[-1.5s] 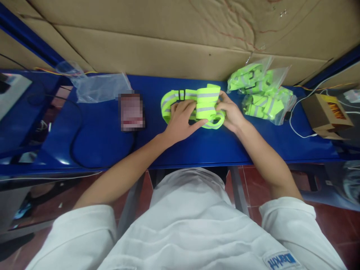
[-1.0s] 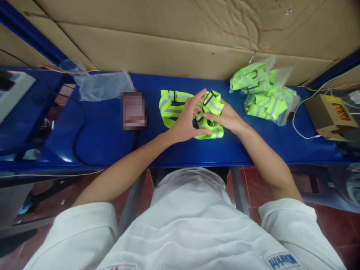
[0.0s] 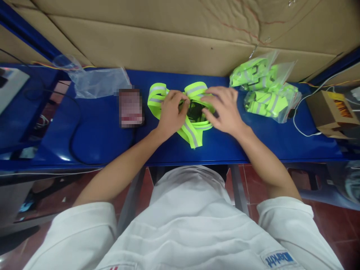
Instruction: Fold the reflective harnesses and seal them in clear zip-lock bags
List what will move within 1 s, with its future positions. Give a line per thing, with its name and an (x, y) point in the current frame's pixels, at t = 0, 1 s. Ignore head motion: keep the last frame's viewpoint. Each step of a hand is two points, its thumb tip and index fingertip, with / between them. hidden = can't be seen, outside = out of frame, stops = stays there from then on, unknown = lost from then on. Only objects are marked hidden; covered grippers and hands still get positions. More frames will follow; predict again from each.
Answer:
left hand: (186, 101)/(187, 103) (193, 121)/(197, 111)
right hand: (204, 111)/(200, 98) (197, 123)/(193, 102)

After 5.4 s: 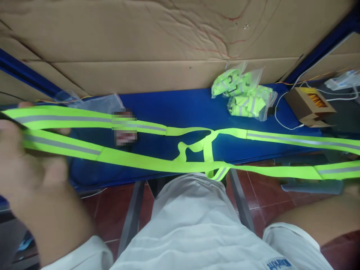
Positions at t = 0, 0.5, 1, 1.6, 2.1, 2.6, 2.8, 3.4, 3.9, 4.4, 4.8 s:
neon yellow reflective harness: hidden hidden (200, 154) (201, 152) (202, 152) (201, 150) (200, 147) (200, 119) (183, 115) (184, 109) (183, 106)

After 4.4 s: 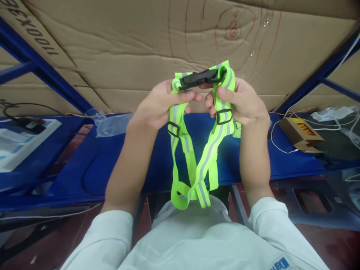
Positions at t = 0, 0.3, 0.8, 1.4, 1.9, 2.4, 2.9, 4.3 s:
neon yellow reflective harness: (201, 131) (199, 129) (196, 123) (192, 133) (199, 132) (207, 129) (197, 129) (197, 115)
left hand: (198, 93)/(199, 90) (191, 72)/(199, 80) (208, 99)/(204, 78) (210, 106)/(206, 89) (214, 113)/(215, 105) (214, 109)/(220, 109) (207, 109)/(209, 104) (195, 96)/(206, 90)
right hand: (215, 83)/(210, 95) (206, 77)/(201, 85) (201, 87)/(195, 80) (202, 96)/(192, 81) (213, 109)/(206, 64) (214, 91)/(203, 88) (206, 96)/(201, 85) (207, 81)/(198, 74)

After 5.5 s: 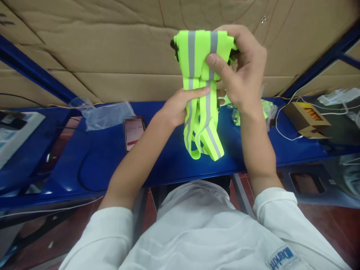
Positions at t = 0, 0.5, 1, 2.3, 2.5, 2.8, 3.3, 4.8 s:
neon yellow reflective harness: (202, 79) (191, 85) (201, 98) (198, 90) (194, 89) (197, 87) (203, 94) (198, 77)
left hand: (212, 88)/(218, 89) (179, 49)/(200, 58) (203, 104)/(212, 88) (207, 93)/(208, 90) (198, 76)/(202, 77) (209, 100)/(207, 80) (216, 98)/(210, 85) (194, 78)/(202, 68)
right hand: (209, 55)/(207, 43) (217, 68)/(183, 63) (203, 97)/(196, 78) (200, 84)/(188, 67) (200, 87)/(180, 68) (210, 87)/(202, 59) (205, 97)/(200, 75) (205, 88)/(193, 59)

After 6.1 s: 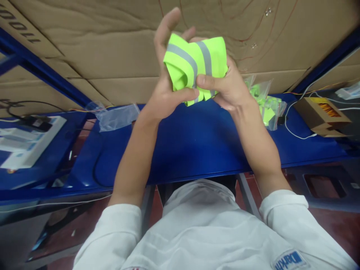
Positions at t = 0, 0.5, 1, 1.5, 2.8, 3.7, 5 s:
neon yellow reflective harness: (196, 66) (213, 73) (212, 108) (208, 115) (205, 129) (208, 130) (207, 120)
clear zip-lock bag: (117, 117) (123, 107) (126, 101) (184, 109) (181, 119) (184, 122) (175, 111)
right hand: (193, 83)/(187, 48) (206, 79)/(216, 66) (207, 111)/(212, 100) (207, 117)/(206, 108) (207, 136)/(200, 121) (209, 137)/(201, 122) (203, 122)/(205, 111)

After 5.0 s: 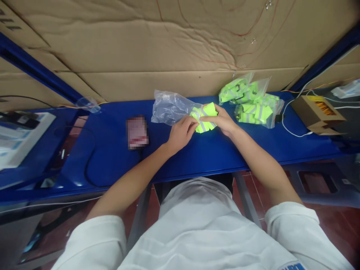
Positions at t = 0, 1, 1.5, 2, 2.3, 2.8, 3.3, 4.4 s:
neon yellow reflective harness: (204, 118) (205, 113) (206, 112) (206, 111) (202, 113) (203, 113) (204, 113) (206, 110)
clear zip-lock bag: (172, 108) (176, 92) (178, 90) (176, 95) (169, 95) (172, 100) (173, 98) (177, 93)
left hand: (197, 125)/(196, 126) (197, 119)/(194, 120) (193, 117)/(191, 121) (196, 120)/(193, 123) (192, 111)/(192, 118) (196, 116)/(193, 119) (196, 117)/(194, 121) (192, 120)/(189, 119)
right hand: (201, 119)/(202, 108) (203, 112)/(206, 106) (206, 107)/(205, 106) (205, 108)/(206, 105) (203, 111)/(205, 106) (203, 111)/(205, 106) (204, 109)/(203, 109) (205, 108)/(210, 103)

